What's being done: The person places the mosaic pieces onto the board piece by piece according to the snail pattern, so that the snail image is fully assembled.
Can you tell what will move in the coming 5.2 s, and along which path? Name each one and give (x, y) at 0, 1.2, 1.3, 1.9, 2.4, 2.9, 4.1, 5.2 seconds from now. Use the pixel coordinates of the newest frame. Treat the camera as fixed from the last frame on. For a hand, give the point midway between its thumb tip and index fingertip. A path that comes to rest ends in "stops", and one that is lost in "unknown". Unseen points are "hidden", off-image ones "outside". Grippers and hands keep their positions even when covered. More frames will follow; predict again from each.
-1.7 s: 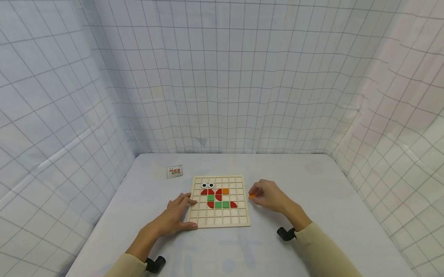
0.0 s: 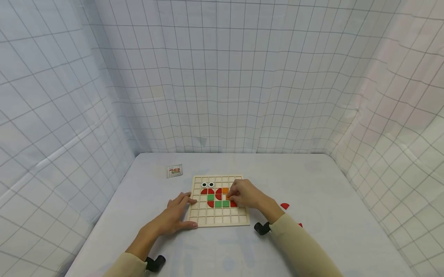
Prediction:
right hand: (222, 199) (219, 197) (219, 197) (232, 195) (251, 197) (269, 203) (277, 207) (274, 206)

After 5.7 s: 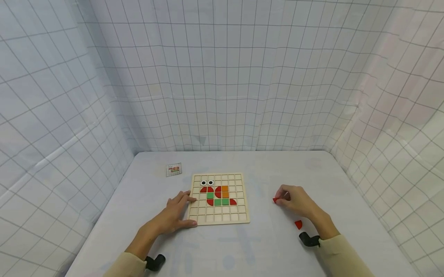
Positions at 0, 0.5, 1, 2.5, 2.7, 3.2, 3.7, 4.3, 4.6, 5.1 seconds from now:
red quarter-circle mosaic tile: (276, 199) (264, 195) (247, 189) (232, 189) stops
red quarter-circle mosaic tile: (299, 225) (299, 225) (299, 225) (299, 225) (299, 225) (299, 225) (299, 225) (295, 221) (284, 215) (257, 199)
right hand: (270, 201) (257, 195) (241, 189) (225, 188) (225, 189) (231, 189) (269, 207) (283, 223) (274, 215) (248, 200)

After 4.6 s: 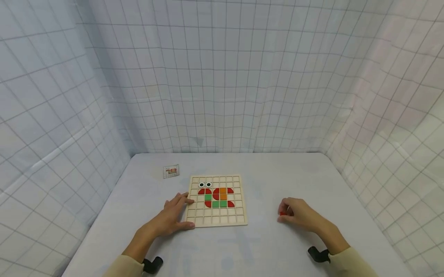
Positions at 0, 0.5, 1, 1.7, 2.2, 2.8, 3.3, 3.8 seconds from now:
red quarter-circle mosaic tile: (282, 215) (255, 200) (237, 195) (233, 197) (232, 198) stops
right hand: (271, 216) (246, 201) (228, 198) (226, 199) stops

